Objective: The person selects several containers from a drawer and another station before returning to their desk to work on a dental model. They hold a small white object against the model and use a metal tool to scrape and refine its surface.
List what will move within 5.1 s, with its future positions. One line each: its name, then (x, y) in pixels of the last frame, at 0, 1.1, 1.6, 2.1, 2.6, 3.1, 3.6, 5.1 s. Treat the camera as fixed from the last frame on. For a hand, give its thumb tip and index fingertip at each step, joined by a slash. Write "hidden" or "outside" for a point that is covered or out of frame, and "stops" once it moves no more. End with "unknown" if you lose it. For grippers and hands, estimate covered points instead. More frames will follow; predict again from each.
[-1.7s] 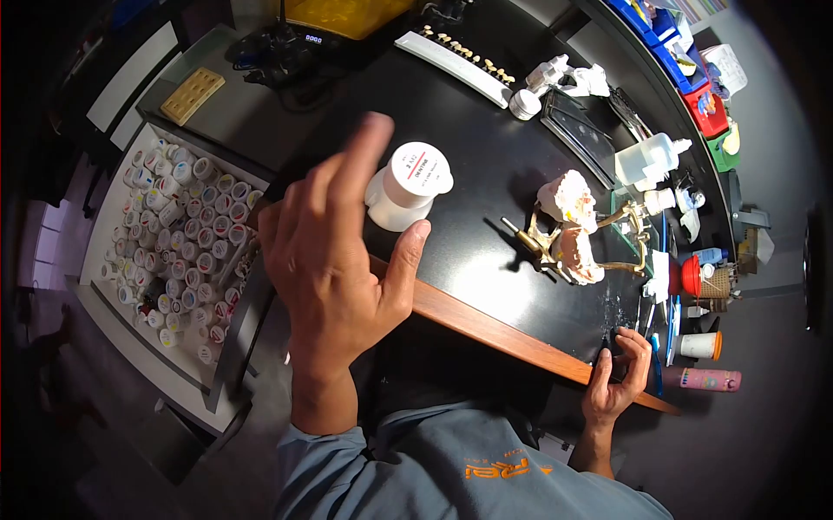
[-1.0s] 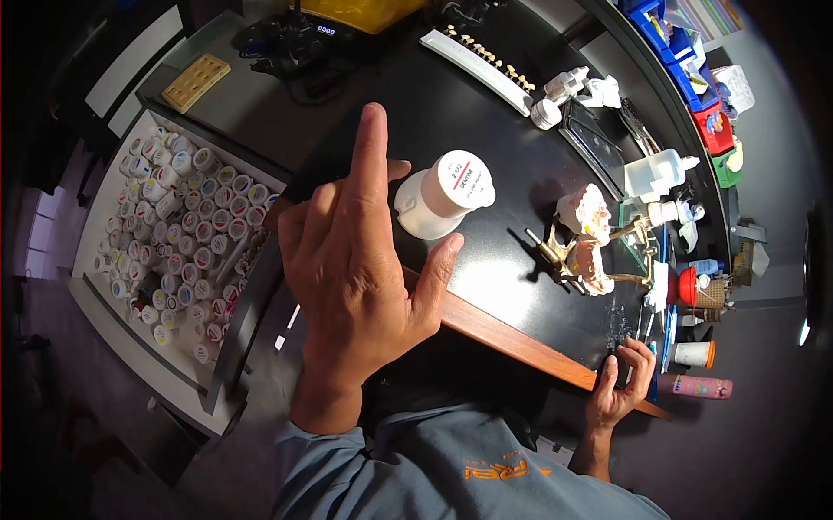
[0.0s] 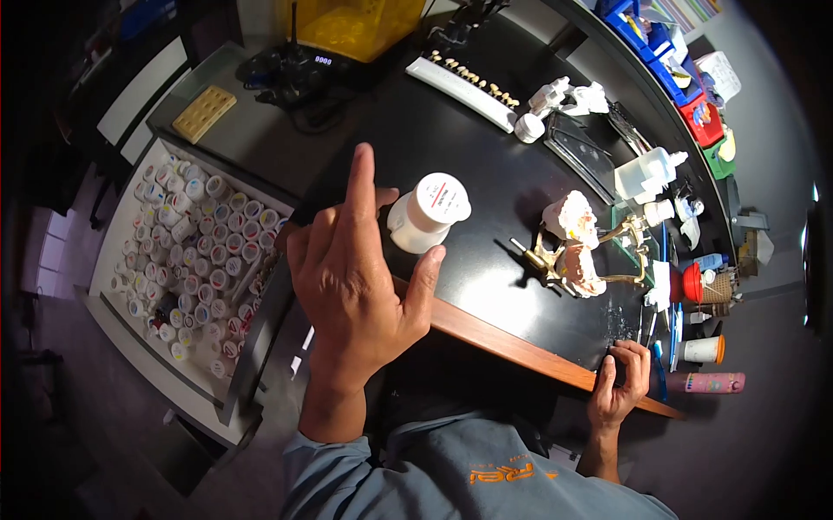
stacked white jars with red-striped label: (428, 212) (436, 213) (436, 213) (412, 205) (191, 197) hidden hidden hidden
left hand: (434, 248)/(360, 146) (440, 248)/(366, 144) (444, 249)/(366, 144) (438, 223)/(404, 172) (212, 193)/(194, 192) (236, 218)/(221, 212) (255, 248)/(226, 234) unknown
right hand: (611, 360)/(613, 353) (609, 363)/(617, 350) (611, 362)/(619, 347) (612, 366)/(623, 354) (614, 368)/(628, 357) (614, 364)/(627, 355) (617, 372)/(630, 366) unknown

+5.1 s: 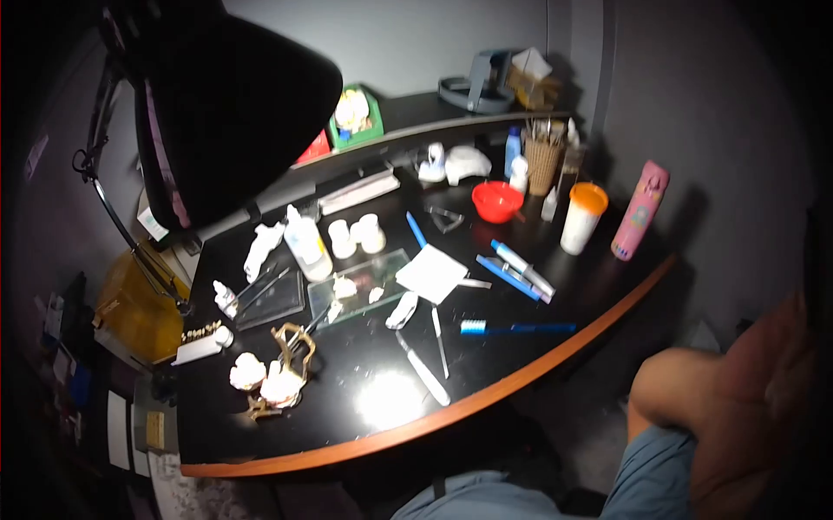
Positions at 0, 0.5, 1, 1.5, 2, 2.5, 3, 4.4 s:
gray cabinet drawer: hidden (205, 498) hidden hidden hidden hidden hidden (166, 476)

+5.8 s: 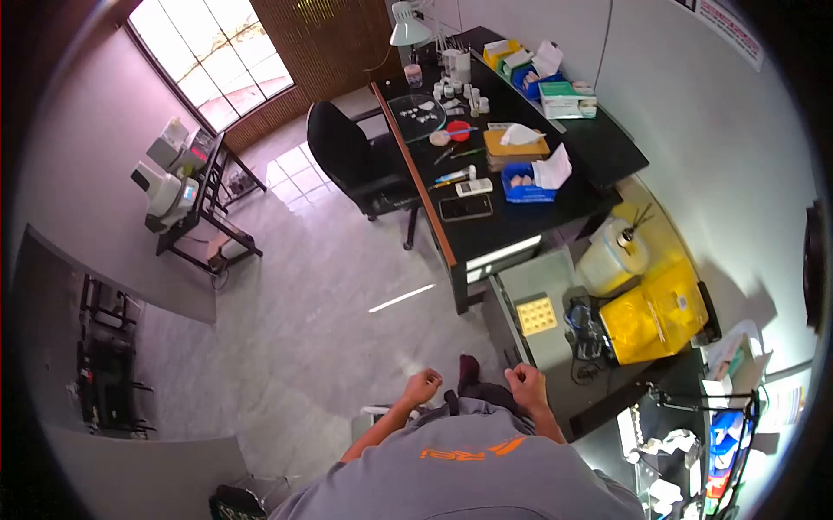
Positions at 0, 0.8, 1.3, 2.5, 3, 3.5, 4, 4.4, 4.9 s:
bunch of white powder jars: (471, 94) (471, 94) (471, 94) hidden hidden hidden (421, 91) (352, 118) (348, 122)
small black handheld device: (512, 360) (385, 254) hidden hidden hidden hidden hidden hidden hidden
left hand: (439, 380)/(437, 377) (326, 312)/(329, 315) (300, 282)/(302, 285) (309, 233)/(309, 237) (312, 242)/(311, 247) (308, 227)/(308, 231) (336, 168)/(338, 173) (360, 128)/(364, 122) (354, 127)/(352, 117)
right hand: (506, 368)/(513, 377) (387, 253)/(396, 253) (354, 190)/(359, 192) (460, 86)/(466, 80) (467, 94)/(473, 88) (467, 88)/(476, 87) (416, 87)/(426, 80) (345, 114)/(354, 110) (439, 82)/(441, 82)

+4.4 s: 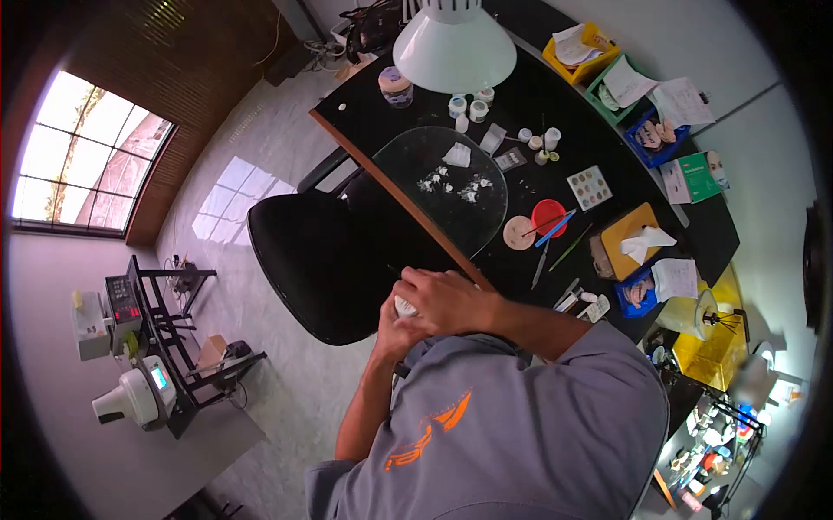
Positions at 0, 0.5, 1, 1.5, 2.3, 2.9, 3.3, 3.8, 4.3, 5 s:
bunch of white powder jars: (405, 307) (404, 323) (368, 345) (359, 352) (346, 512) outside outside outside outside outside
small white powder jar stack: (552, 138) (552, 138) (550, 135) (567, 137) (321, 487) outside outside outside outside outside
left hand: (436, 325)/(422, 294) (431, 338)/(409, 312) (396, 351)/(367, 333) (384, 353)/(357, 342) (352, 501)/(343, 504) outside outside outside outside outside
right hand: (403, 328)/(405, 298) (525, 150)/(525, 148) (544, 137)/(541, 125) (571, 129)/(576, 116) (330, 498)/(311, 491) outside outside outside outside outside

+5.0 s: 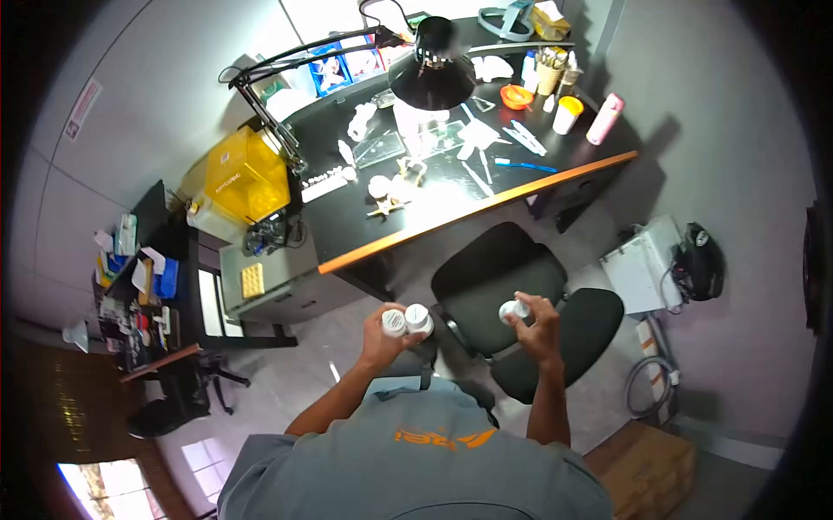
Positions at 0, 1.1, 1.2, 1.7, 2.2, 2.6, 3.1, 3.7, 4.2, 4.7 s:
bunch of white powder jars: (406, 321) (341, 195) (348, 190) stops
small white powder jar stack: (513, 312) (368, 171) stops
left hand: (425, 335)/(409, 315) (355, 196)/(342, 195) (360, 193)/(345, 192) (358, 202)/(325, 195) (346, 240)/(331, 230) (320, 233)/(306, 242) (327, 225)/(313, 242) (322, 234)/(308, 251) (316, 234)/(299, 252) (323, 239)/(301, 251)
right hand: (507, 318)/(516, 297) (366, 173)/(363, 162) (370, 177)/(367, 165) (388, 175)/(381, 161) (445, 187)/(446, 186) (560, 165)/(558, 164) (569, 153)/(570, 157) (568, 152)/(568, 158) (565, 152)/(562, 159) (560, 156)/(560, 161)

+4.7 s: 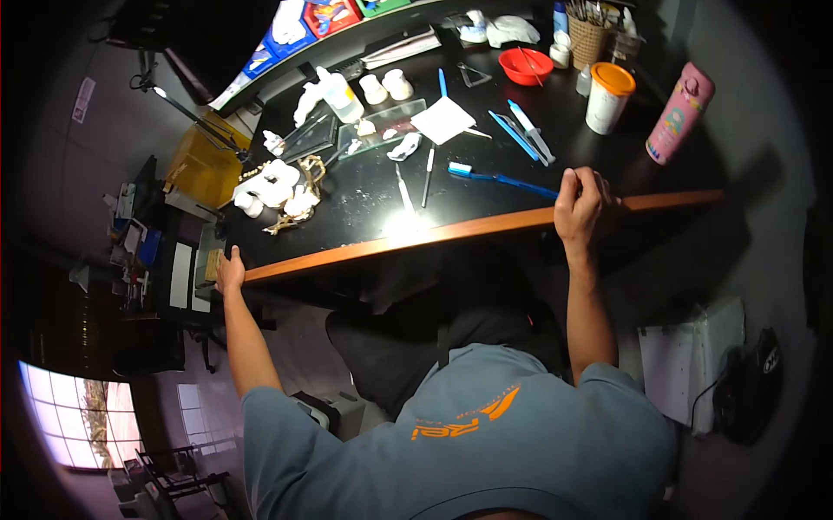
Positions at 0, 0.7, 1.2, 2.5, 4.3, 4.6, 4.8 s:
left hand: (234, 247)/(220, 254) (233, 249)/(222, 256) (287, 323)/(277, 335) (97, 345)/(98, 302) unknown
right hand: (572, 169)/(573, 179) (569, 174)/(569, 180) (569, 171)/(570, 178) (562, 82)/(541, 63) unknown

